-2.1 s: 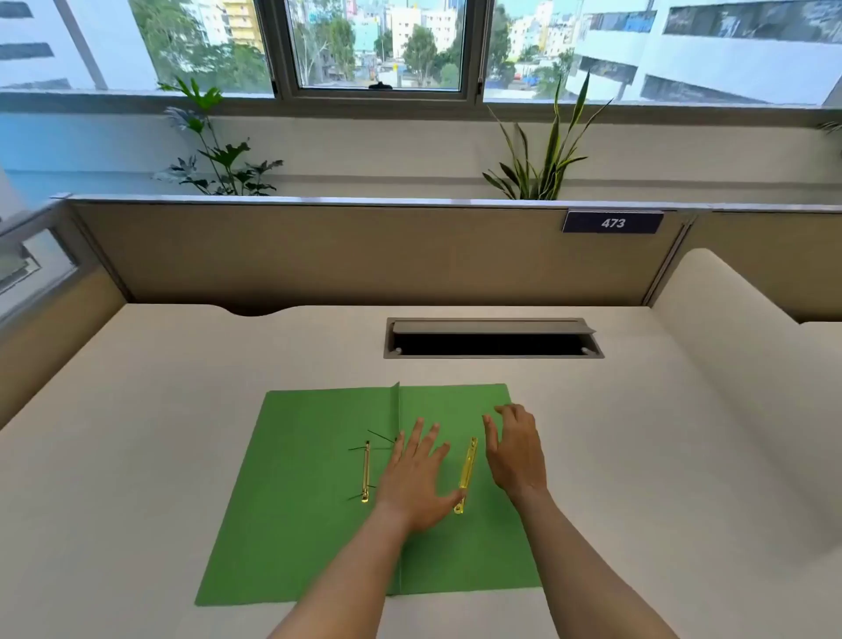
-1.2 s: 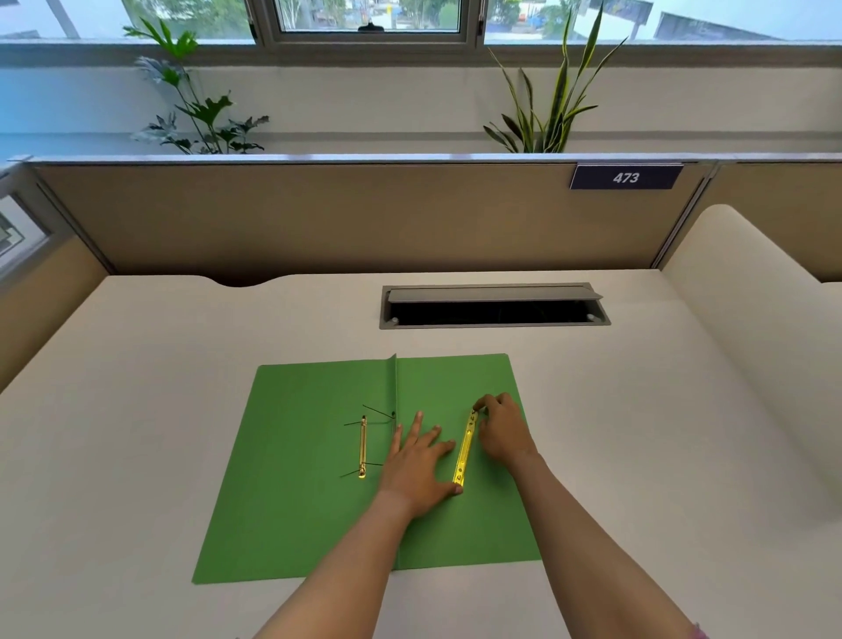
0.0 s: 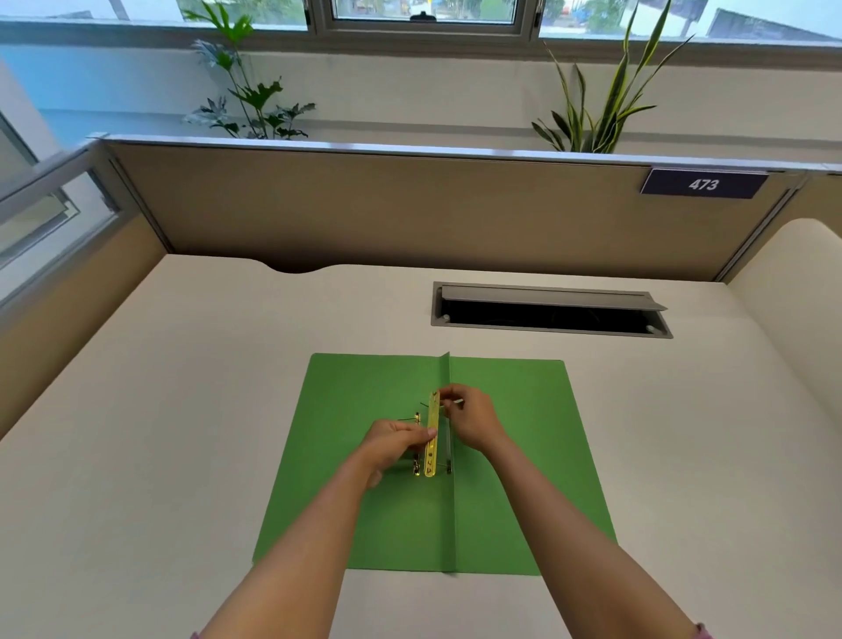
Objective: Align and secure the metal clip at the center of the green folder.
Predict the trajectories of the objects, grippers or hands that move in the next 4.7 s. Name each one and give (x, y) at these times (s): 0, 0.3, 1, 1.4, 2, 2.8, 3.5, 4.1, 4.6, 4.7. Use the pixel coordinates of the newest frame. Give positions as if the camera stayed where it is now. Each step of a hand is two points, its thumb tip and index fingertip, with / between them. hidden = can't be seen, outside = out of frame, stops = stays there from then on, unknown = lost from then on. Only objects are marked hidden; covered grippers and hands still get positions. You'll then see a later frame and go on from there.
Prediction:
gold metal clip bar: (432, 433) (429, 433) (430, 433) (430, 433) (430, 429) (431, 429) (432, 431) (446, 445) stops
left hand: (435, 435)/(433, 440) (432, 435)/(429, 440) (434, 435)/(431, 439) (435, 435)/(431, 439) (435, 432)/(430, 437) (436, 433)/(431, 437) (439, 436)/(433, 439) (440, 439)/(433, 431) (449, 439)/(446, 427) (450, 444)/(451, 431)
right hand: (448, 403)/(440, 396) (440, 413)/(430, 412) (438, 412)/(431, 409) (453, 447)/(446, 441) (438, 462)/(434, 461) (439, 457)/(437, 457) (440, 461)/(438, 458) (457, 446)/(454, 440) (468, 439)/(462, 438) (467, 439)/(462, 441)

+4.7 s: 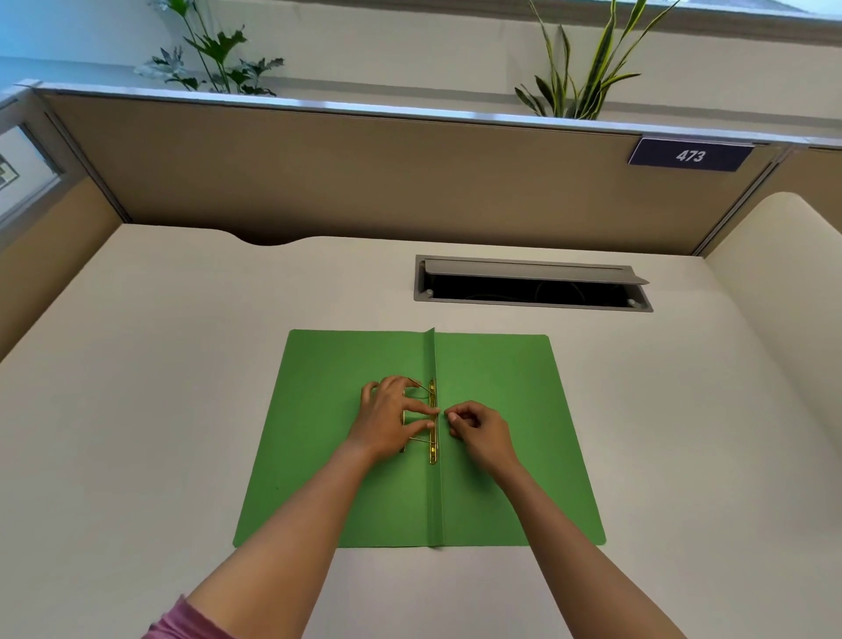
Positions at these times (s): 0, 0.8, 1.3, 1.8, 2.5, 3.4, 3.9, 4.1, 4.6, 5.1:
right hand: (453, 416)/(448, 417) (444, 395)/(444, 390) (438, 393)/(436, 389) (431, 391)/(432, 385) (429, 375)/(437, 375) (433, 425)/(440, 435) (447, 451)/(441, 458) (453, 451)/(443, 458) (454, 452)/(446, 433) (458, 475)/(448, 472)

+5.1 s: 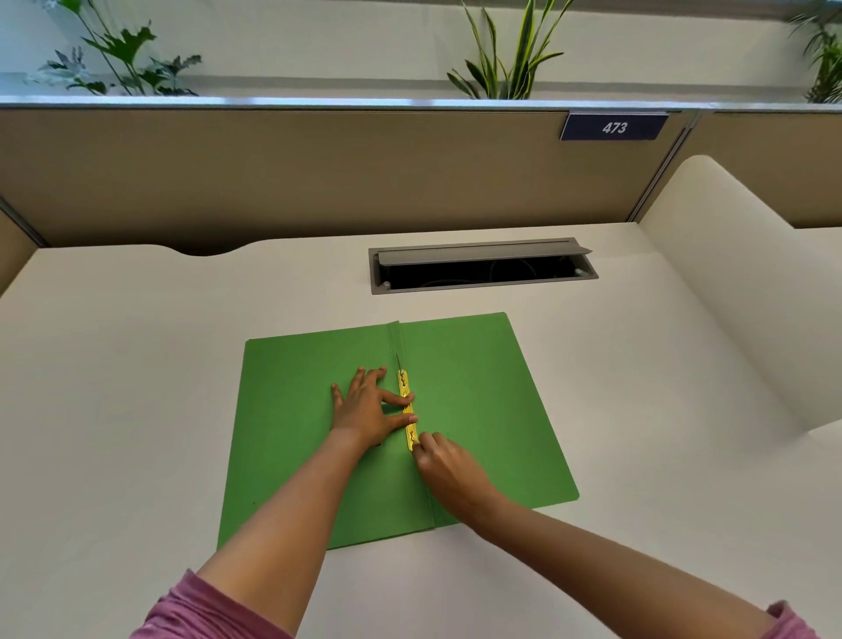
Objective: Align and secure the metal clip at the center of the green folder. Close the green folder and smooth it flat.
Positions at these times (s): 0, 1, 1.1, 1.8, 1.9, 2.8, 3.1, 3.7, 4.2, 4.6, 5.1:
green paper folder: (391, 423) (391, 423) (391, 423) (391, 423) (391, 423) (400, 425) (402, 424) (420, 415) (448, 413) (468, 398) (479, 403)
left hand: (418, 417)/(410, 400) (416, 414)/(411, 396) (409, 410)/(407, 398) (273, 452)/(250, 458) (268, 453)/(246, 461) (237, 451)/(208, 464) (234, 417)/(224, 436) (344, 299)/(355, 329) (395, 339)/(399, 349) (436, 372)/(413, 364) (458, 403)/(422, 376)
right hand: (436, 459)/(426, 458) (473, 452)/(488, 417) (472, 453)/(489, 416) (475, 454)/(489, 418) (474, 454)/(489, 418) (475, 454)/(490, 419) (476, 454)/(489, 419) (475, 454)/(489, 419) (518, 355)/(501, 354) (548, 314)/(524, 314) (551, 335)/(554, 326)

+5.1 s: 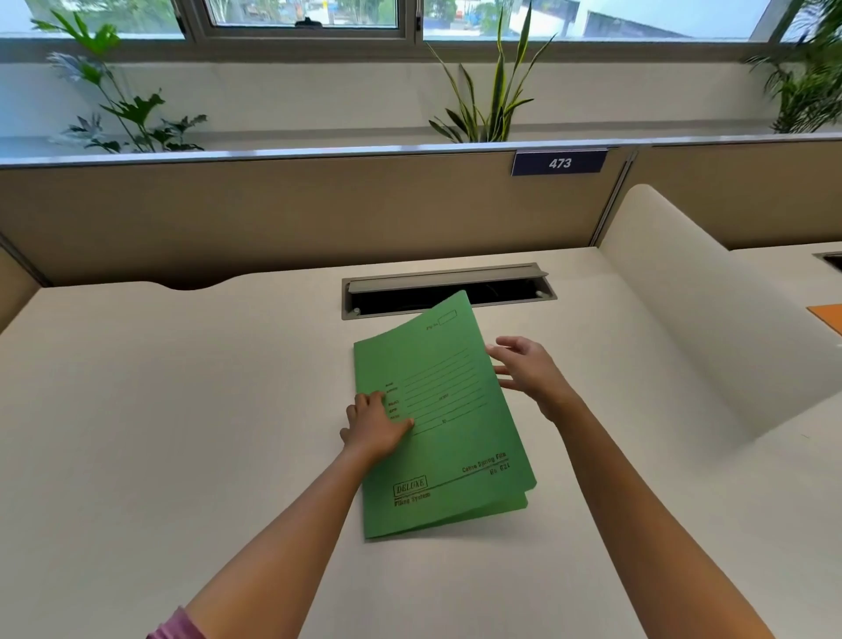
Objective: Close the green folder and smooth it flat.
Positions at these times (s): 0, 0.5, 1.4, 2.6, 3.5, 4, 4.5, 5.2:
green paper folder: (438, 419) (436, 428) (431, 423) (302, 371) (195, 369) (203, 363) (213, 354) (205, 352)
left hand: (412, 417)/(381, 393) (411, 439)/(377, 402) (398, 414)/(391, 410) (256, 386)/(253, 384) (164, 382)/(124, 374) (185, 400)/(145, 366) (185, 396)/(171, 365) (211, 399)/(192, 365)
right hand: (487, 347)/(495, 341) (479, 406)/(489, 392) (459, 442)/(484, 405) (364, 380)/(371, 361) (233, 383)/(262, 344) (228, 400)/(259, 354) (244, 380)/(267, 346) (237, 408)/(267, 363)

